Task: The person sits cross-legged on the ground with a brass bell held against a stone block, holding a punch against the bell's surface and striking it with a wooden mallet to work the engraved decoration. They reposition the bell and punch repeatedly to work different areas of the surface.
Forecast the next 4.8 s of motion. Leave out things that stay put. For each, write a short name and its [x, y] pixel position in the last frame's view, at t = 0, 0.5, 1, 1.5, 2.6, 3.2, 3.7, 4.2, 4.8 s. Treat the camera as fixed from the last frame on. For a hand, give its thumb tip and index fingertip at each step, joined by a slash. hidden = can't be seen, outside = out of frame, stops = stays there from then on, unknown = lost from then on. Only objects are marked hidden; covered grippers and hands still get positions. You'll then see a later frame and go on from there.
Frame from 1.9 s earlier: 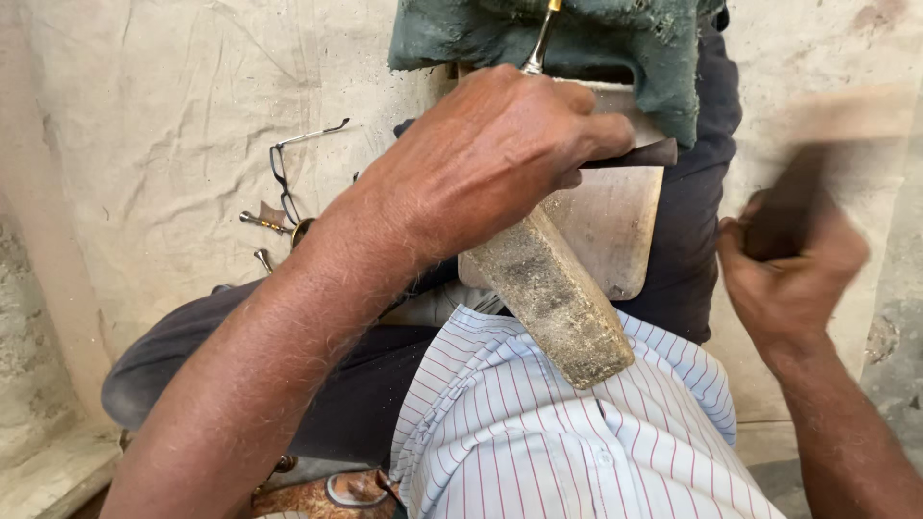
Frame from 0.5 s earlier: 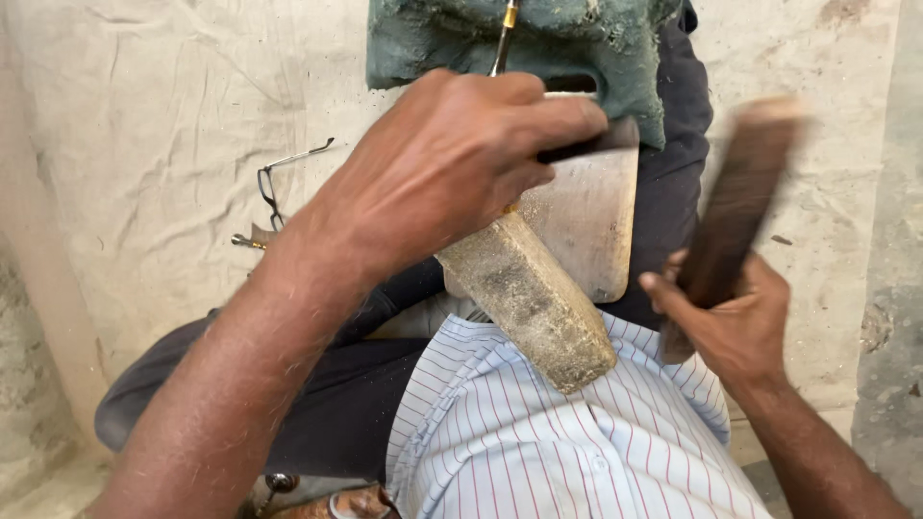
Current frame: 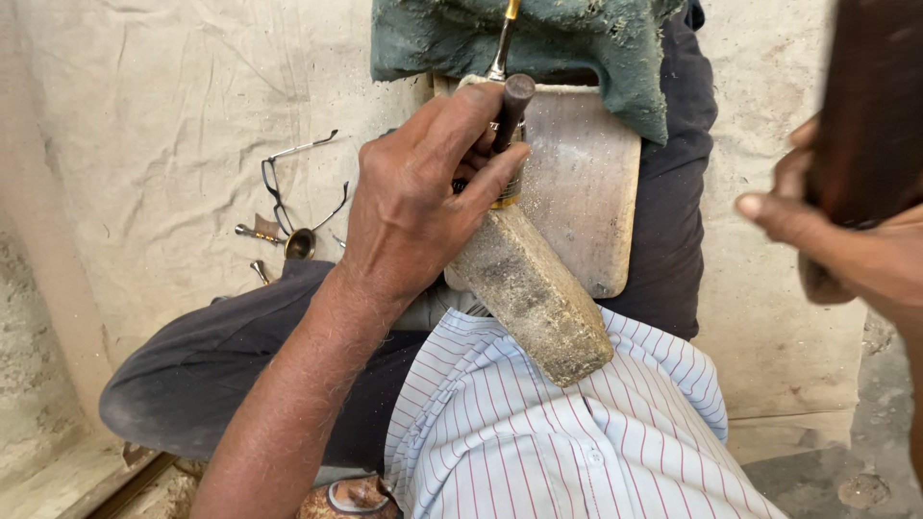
dark wooden mallet stick: [873, 130] [742, 130] [633, 135] [505, 76] [720, 226] [851, 214] [848, 251] [751, 52] [709, 177]
dark metal punch: [509, 118] [556, 122] [478, 146] [441, 141] [602, 185] [575, 134] [472, 123] [504, 118] [590, 150]
engraved brass bell with stem: [495, 151] [495, 151] [495, 151] [473, 151] [489, 150] stops
left hand: [520, 158]/[501, 96] [534, 163]/[553, 97] [470, 165]/[480, 119] [443, 167]/[439, 121] [548, 156]/[582, 157] [539, 170]/[574, 103] [506, 153]/[470, 105] [515, 159]/[495, 104] [542, 166]/[576, 131]
right hand: [741, 210]/[783, 182] [751, 222]/[785, 208] [576, 219]/[593, 173] [493, 194]/[550, 116] [660, 280]/[696, 265] [741, 220]/[765, 241] [791, 181]/[819, 155] [780, 133]/[789, 97] [711, 225]/[737, 218]

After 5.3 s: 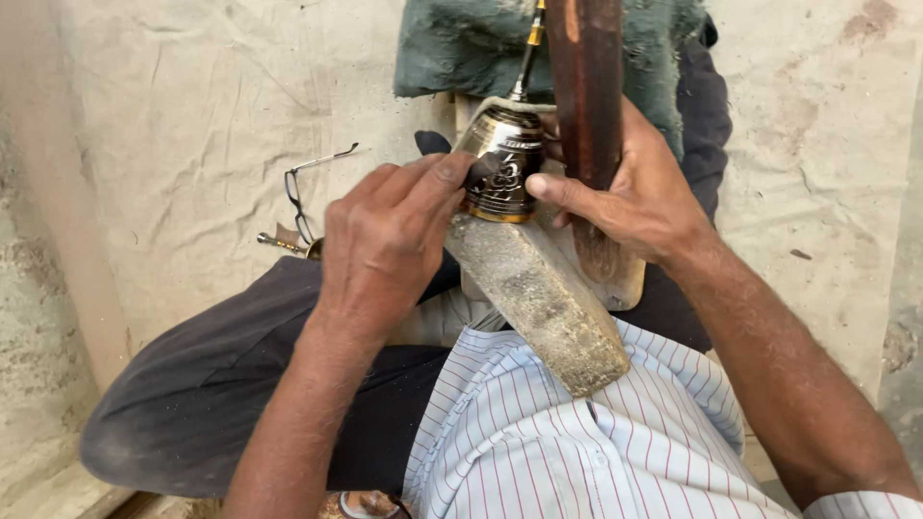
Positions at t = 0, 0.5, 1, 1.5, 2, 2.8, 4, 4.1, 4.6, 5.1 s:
dark wooden mallet stick: [588, 108] [671, 120] [812, 210] [763, 186] [875, 238] outside [838, 222] [825, 146] [866, 115] [880, 36]
dark metal punch: [479, 169] [490, 124] [602, 163] [587, 167] [461, 127] [472, 135] [572, 135] [578, 134] [586, 138] [543, 117]
left hand: [455, 195]/[461, 153] [502, 176]/[488, 116] [567, 194]/[621, 131] [560, 187]/[598, 146] [499, 152]/[462, 97] [510, 159]/[477, 131] [561, 173]/[597, 93] [553, 181]/[592, 104] [560, 166]/[596, 104] [544, 162]/[535, 91]
right hand: [543, 189]/[567, 97] [596, 195]/[642, 147] [712, 295]/[753, 269] [768, 263]/[804, 245] [822, 179]/[857, 164] [817, 82]/[847, 56] [737, 228]/[763, 214] [742, 216]/[765, 204] [748, 167]/[780, 133] [811, 114]/[799, 75]

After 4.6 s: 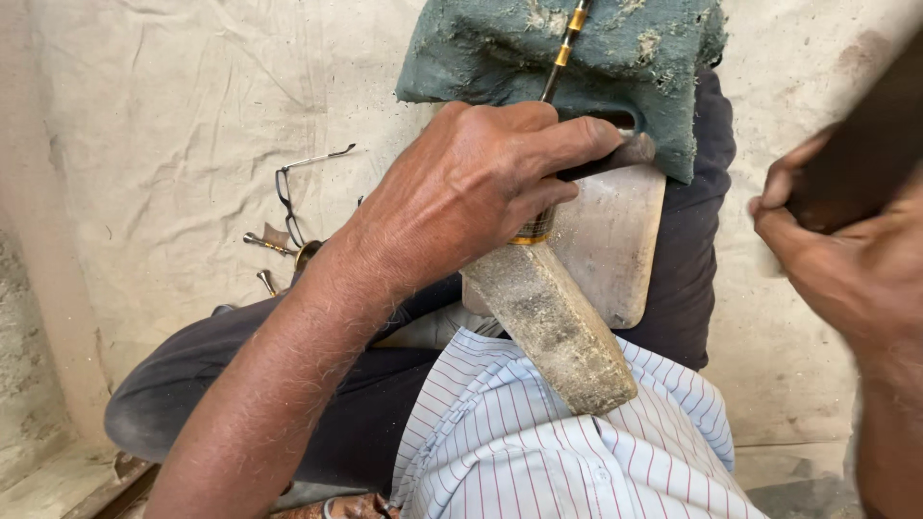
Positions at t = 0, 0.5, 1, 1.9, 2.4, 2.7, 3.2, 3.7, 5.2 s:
dark wooden mallet stick: [873, 151] [884, 75] outside [706, 57] [830, 66] outside [640, 24] [644, 55] [766, 308]
dark metal punch: [603, 160] [561, 137] [474, 153] [498, 155] [568, 139] [467, 131] [469, 144] [460, 159] [637, 231]
left hand: [574, 186]/[616, 128] [558, 181]/[555, 111] [515, 167]/[483, 133] [533, 164]/[502, 157] [567, 175]/[557, 126] [517, 150]/[486, 131] [512, 158]/[483, 149] [511, 159]/[483, 166] [611, 170]/[641, 196]
right hand: [753, 194]/[788, 164] [814, 145]/[806, 106] [855, 105]/[856, 59] [869, 61]/outside [907, 139]/[891, 80] [870, 137]/[872, 81] [830, 113]/[845, 61] [812, 118]/[839, 71] [692, 297]/[722, 298]

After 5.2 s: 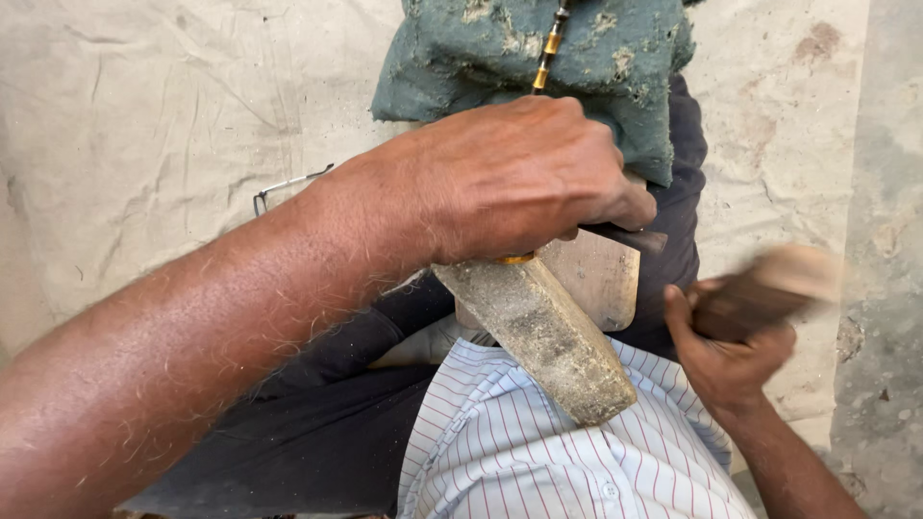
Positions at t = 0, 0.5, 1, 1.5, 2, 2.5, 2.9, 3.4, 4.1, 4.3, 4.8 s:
dark wooden mallet stick: [750, 300] [846, 214] [877, 204] [894, 1] [614, 59] [655, 220] [654, 226] [654, 226] [642, 232] [641, 236] [809, 349]
dark metal punch: [623, 236] [604, 175] [561, 130] [523, 120] [475, 155] [436, 191] [437, 190] [414, 213] [383, 191] [365, 172] [438, 191]
left hand: [594, 179]/[624, 202] [565, 212]/[607, 152] [553, 181]/[556, 119] [534, 165]/[519, 108] [500, 178]/[470, 131] [455, 207]/[437, 177] [435, 202]/[432, 174] [435, 203]/[435, 166] [412, 188]/[394, 170] [395, 180]/[378, 166] [458, 215]/[449, 189]
right hand: [679, 292]/[706, 291] [726, 255]/[765, 250] [852, 119]/[880, 117] [735, 62]/[770, 17] [777, 105]/[776, 48] [645, 251]/[669, 227] [492, 218]/[516, 145] [475, 212]/[448, 136] [607, 250]/[612, 209] [607, 252]/[623, 211] [780, 313]/[806, 283]

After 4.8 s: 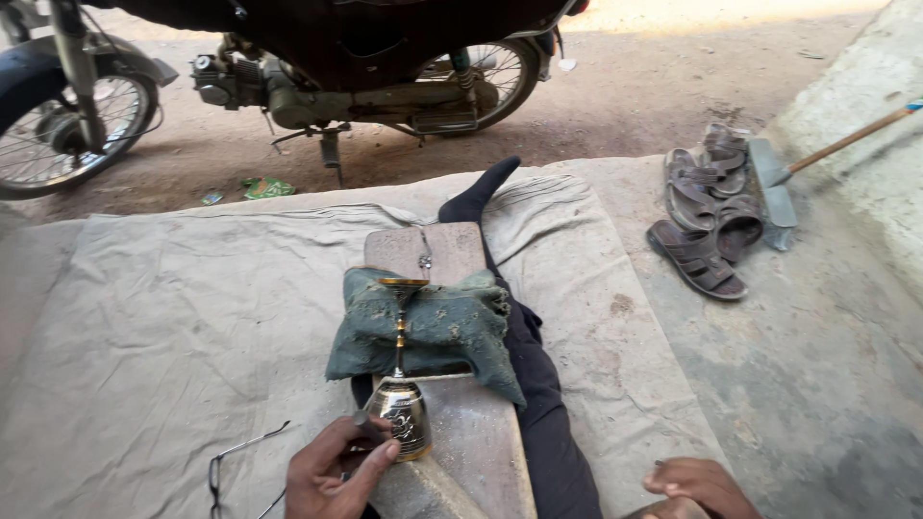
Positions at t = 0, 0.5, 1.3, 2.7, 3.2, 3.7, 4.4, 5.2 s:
dark wooden mallet stick: [649, 512] [646, 497] [615, 437] [581, 475] [602, 436] [562, 398] [611, 319] [526, 309]
dark metal punch: [372, 430] [374, 391] [456, 380] [471, 394] [476, 403] [464, 382] [429, 359] [403, 363]
left hand: [389, 448]/[382, 427] [393, 417]/[377, 385] [449, 409]/[457, 363] [457, 413]/[485, 378] [451, 405]/[487, 383] [448, 408]/[462, 363] [432, 390]/[425, 354] [418, 391]/[400, 354]
right hand: [631, 489]/[632, 458] outside/[599, 503] [577, 509]/[581, 473] outside/[570, 510] [564, 518]/[581, 458] [582, 456]/[578, 405] [592, 371]/[591, 343] [576, 349]/[575, 318]

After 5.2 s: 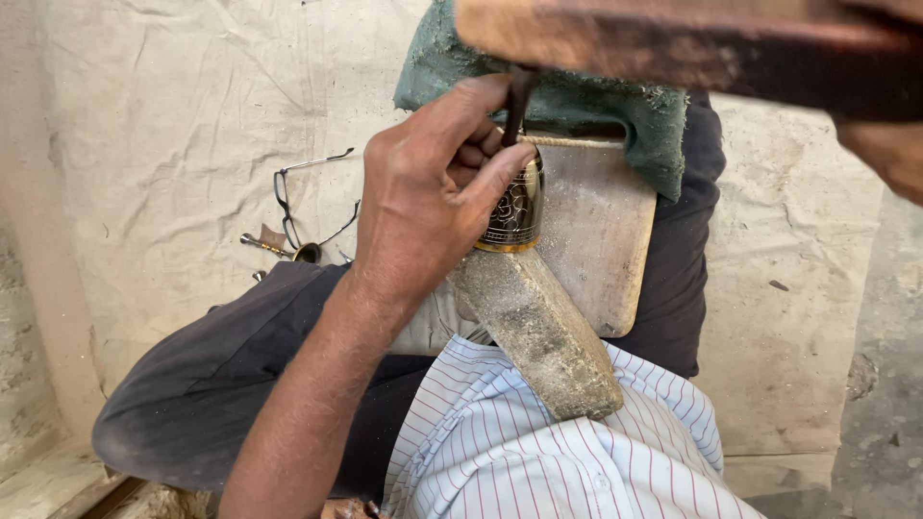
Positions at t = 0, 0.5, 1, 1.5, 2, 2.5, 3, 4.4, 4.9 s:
dark wooden mallet stick: [707, 46] [688, 30] [698, 42] [757, 114] [675, 308] [675, 262] stops
dark metal punch: [516, 105] [477, 113] [495, 116] [578, 114] [446, 151] [463, 170] [446, 191] [424, 175] [415, 158]
engraved brass bell with stem: [509, 198] [509, 198] [509, 198] [509, 198] [509, 198] [497, 189] [506, 183] [490, 180] [503, 185]
left hand: [530, 153]/[516, 88] [508, 141]/[475, 110] [521, 140]/[494, 105] [565, 155]/[573, 95] [456, 180]/[444, 135] [455, 188]/[454, 150] [450, 200]/[442, 172] [460, 181]/[456, 159] [440, 186]/[425, 161]
right hand: [759, 128]/[783, 76] [746, 112]/[773, 49] [738, 108]/[765, 37] [712, 213]/[740, 165] [681, 315]/[695, 292] [552, 259]/[564, 182] [568, 229]/[585, 147] [523, 210]/[521, 147] [636, 252]/[646, 195]

